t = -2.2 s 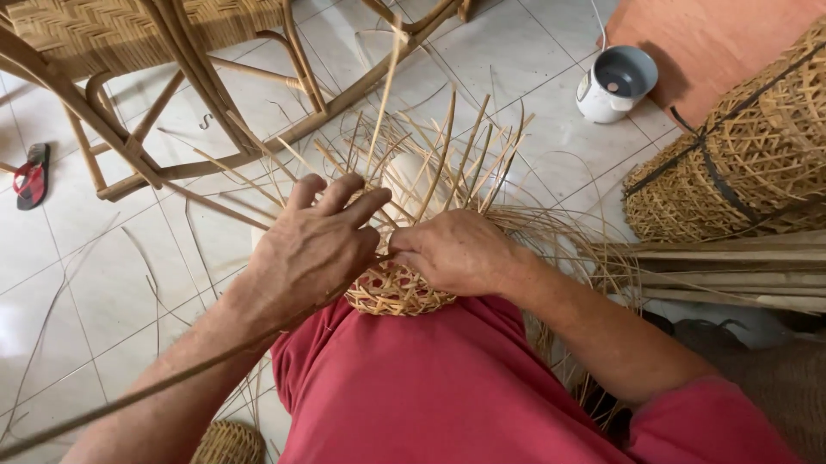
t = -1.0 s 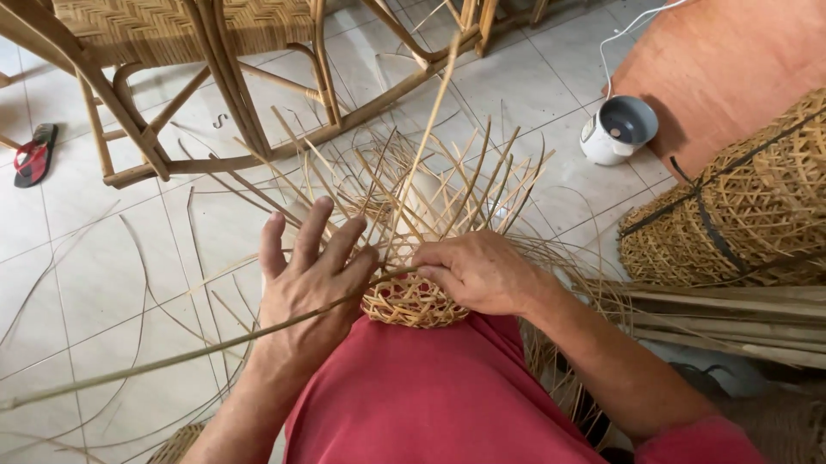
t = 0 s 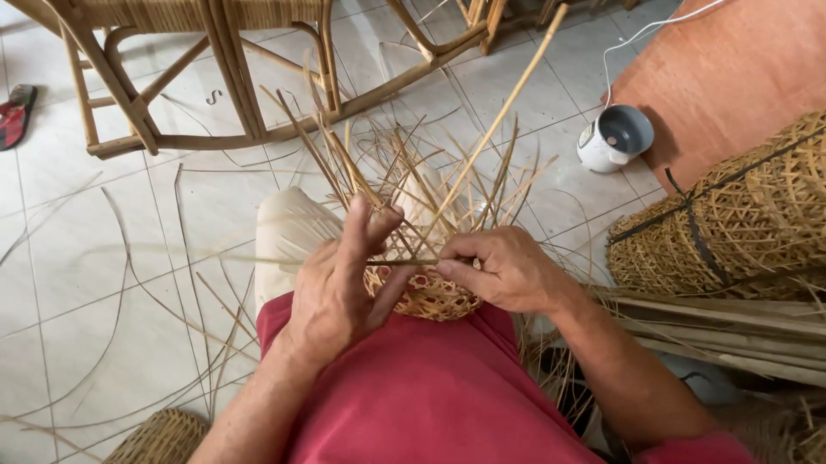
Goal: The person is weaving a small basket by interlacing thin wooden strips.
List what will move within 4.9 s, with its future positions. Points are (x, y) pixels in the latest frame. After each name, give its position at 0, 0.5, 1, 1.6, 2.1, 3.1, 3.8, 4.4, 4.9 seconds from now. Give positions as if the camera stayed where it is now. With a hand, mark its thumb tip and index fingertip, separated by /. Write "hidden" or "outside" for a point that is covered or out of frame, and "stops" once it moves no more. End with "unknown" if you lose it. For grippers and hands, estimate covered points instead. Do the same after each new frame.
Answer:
left hand: (413, 266)/(358, 195) (430, 268)/(420, 264) (414, 273)/(406, 266) (410, 262)/(406, 263) (428, 265)/(426, 270) (412, 262)/(422, 248) (397, 269)/(410, 254) (410, 271)/(417, 260) (418, 267)/(427, 256)
right hand: (443, 261)/(434, 272) (438, 258)/(440, 272) (437, 260)/(444, 273) (432, 274)/(449, 269) (427, 280)/(440, 273) (433, 265)/(440, 267) (449, 269)/(435, 232) (441, 291)/(443, 261) (449, 281)/(452, 265)

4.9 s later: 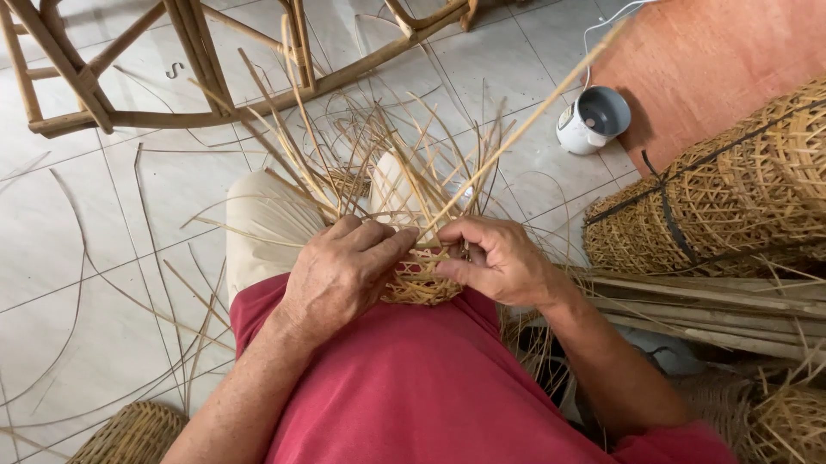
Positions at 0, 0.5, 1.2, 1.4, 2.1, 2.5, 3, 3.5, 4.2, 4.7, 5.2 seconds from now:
small partly woven basket: (413, 258) (400, 258) (411, 256) (405, 258) (406, 259) (406, 255) (401, 254) (407, 249) (390, 253) stops
left hand: (401, 252)/(411, 240) (393, 259)/(409, 242) (391, 256)/(404, 244) (393, 259)/(407, 244) (391, 261)/(412, 242) (395, 259)/(409, 244) (400, 259)/(410, 240) (391, 257)/(400, 239) (395, 257)/(397, 230) (333, 263)/(350, 243) (338, 248)/(346, 248)
right hand: (433, 266)/(436, 249) (426, 237)/(424, 251) (433, 267)/(426, 231) (423, 273)/(430, 246) (423, 248)/(420, 252) (425, 246)/(427, 250) (425, 240)/(422, 245) (479, 237)/(463, 216) (404, 244)/(392, 244) (402, 238)/(399, 248) (393, 246)/(389, 246)

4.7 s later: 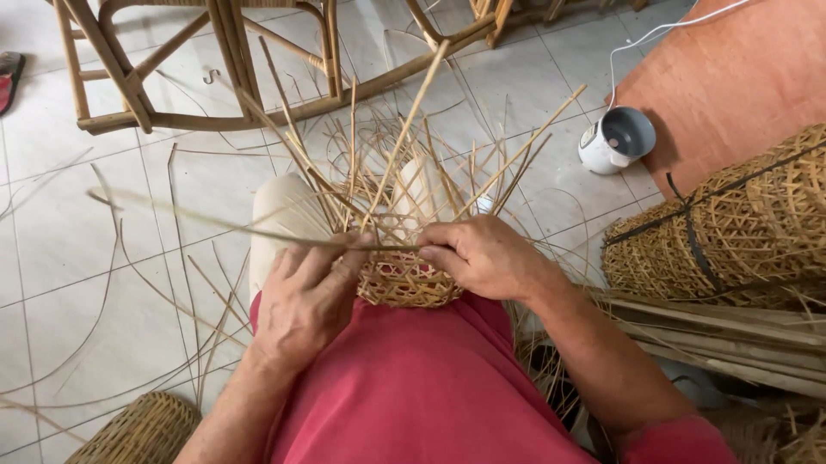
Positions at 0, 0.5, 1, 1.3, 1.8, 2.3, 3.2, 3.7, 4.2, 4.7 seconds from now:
small partly woven basket: (403, 258) (407, 262) (410, 262) (407, 264) (401, 264) (404, 261) (423, 257) (424, 264) stops
left hand: (358, 266)/(375, 247) (363, 252)/(369, 253) (393, 221)/(377, 243) (375, 224)/(381, 229) (333, 309)/(331, 311) (329, 306)/(320, 305) (406, 251)/(402, 237) (407, 243)/(420, 233) (420, 253)/(415, 250) (417, 257)/(416, 258)
right hand: (425, 247)/(421, 256) (415, 254)/(410, 253) (419, 266)/(418, 268) (421, 269)/(425, 275) (424, 265)/(426, 275) (430, 263)/(422, 261) (445, 253)/(441, 261) (444, 253)/(445, 266) (446, 249)/(450, 264) (443, 246)/(439, 261)

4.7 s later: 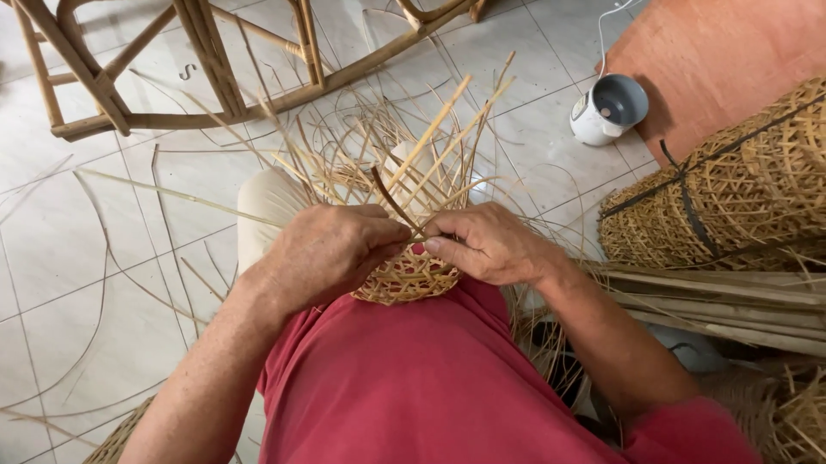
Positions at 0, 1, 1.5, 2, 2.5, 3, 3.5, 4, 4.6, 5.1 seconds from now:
left hand: (402, 246)/(401, 248) (408, 232)/(410, 235) (405, 239)/(411, 234) (403, 239)/(405, 252) (407, 235)/(416, 215) (405, 235)/(418, 230) (407, 267)/(410, 236) (405, 264)/(416, 236) (406, 264)/(415, 232) (410, 272)/(419, 239)
right hand: (430, 234)/(427, 249) (418, 244)/(432, 252) (425, 230)/(444, 256) (438, 223)/(440, 253) (423, 225)/(433, 248) (429, 238)/(436, 250) (425, 223)/(439, 255) (437, 220)/(449, 253) (432, 248)/(425, 231) (433, 259)/(426, 240)

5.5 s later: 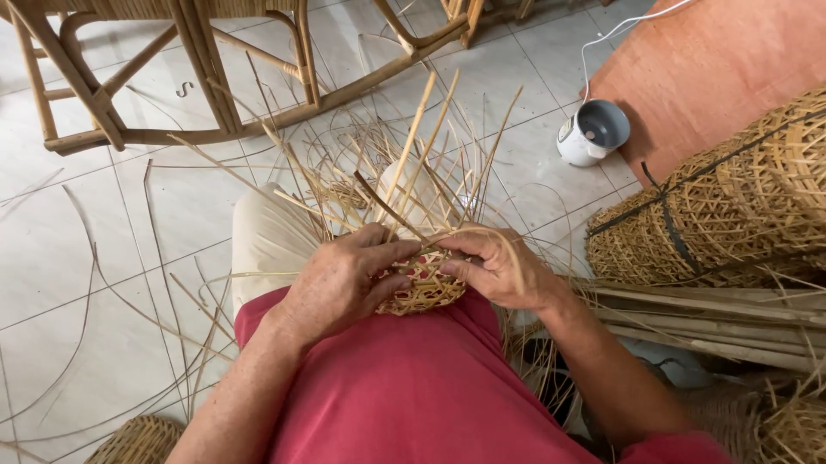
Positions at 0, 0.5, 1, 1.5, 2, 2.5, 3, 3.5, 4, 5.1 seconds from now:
small partly woven basket: (416, 266) (419, 259) (415, 269) (401, 258) (400, 269) stops
left hand: (410, 277)/(419, 248) (413, 268)/(416, 235) (418, 283)/(419, 249) (395, 299)/(387, 288) (389, 252)/(395, 245) (412, 212)/(399, 231) (365, 235)/(349, 241) (363, 248)/(373, 257) (353, 195)/(353, 195) (337, 323)/(326, 322)
right hand: (443, 263)/(428, 248) (477, 268)/(469, 251) (434, 268)/(416, 245) (428, 253)/(428, 260) (407, 260)/(401, 261) (403, 262)/(406, 259) (400, 265)/(401, 266) (404, 262)/(401, 266) (405, 265)/(401, 270) (417, 265)/(415, 272)

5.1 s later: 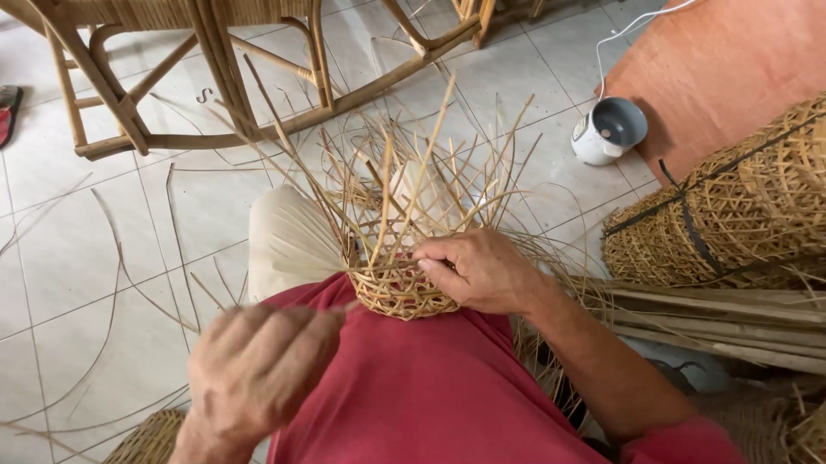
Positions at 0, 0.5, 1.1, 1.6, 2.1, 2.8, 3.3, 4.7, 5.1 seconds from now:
small partly woven basket: (403, 268) (415, 267) (422, 266) (421, 266) (419, 267) (426, 267) (428, 264) (436, 267) (431, 261)
left hand: (343, 319)/(333, 318) (394, 282)/(393, 256) (413, 268)/(411, 246) (405, 264)/(406, 262) (415, 260)/(410, 253) (416, 251)/(416, 253) (420, 248)/(419, 248) (420, 259)/(421, 259) (405, 256)/(407, 251)
right hand: (424, 263)/(422, 271) (423, 277)/(419, 267) (431, 273)/(432, 266) (440, 255)/(435, 266) (424, 267)/(432, 261) (442, 247)/(421, 253) (446, 243)/(434, 253) (491, 257)/(488, 232) (517, 231)/(520, 199)

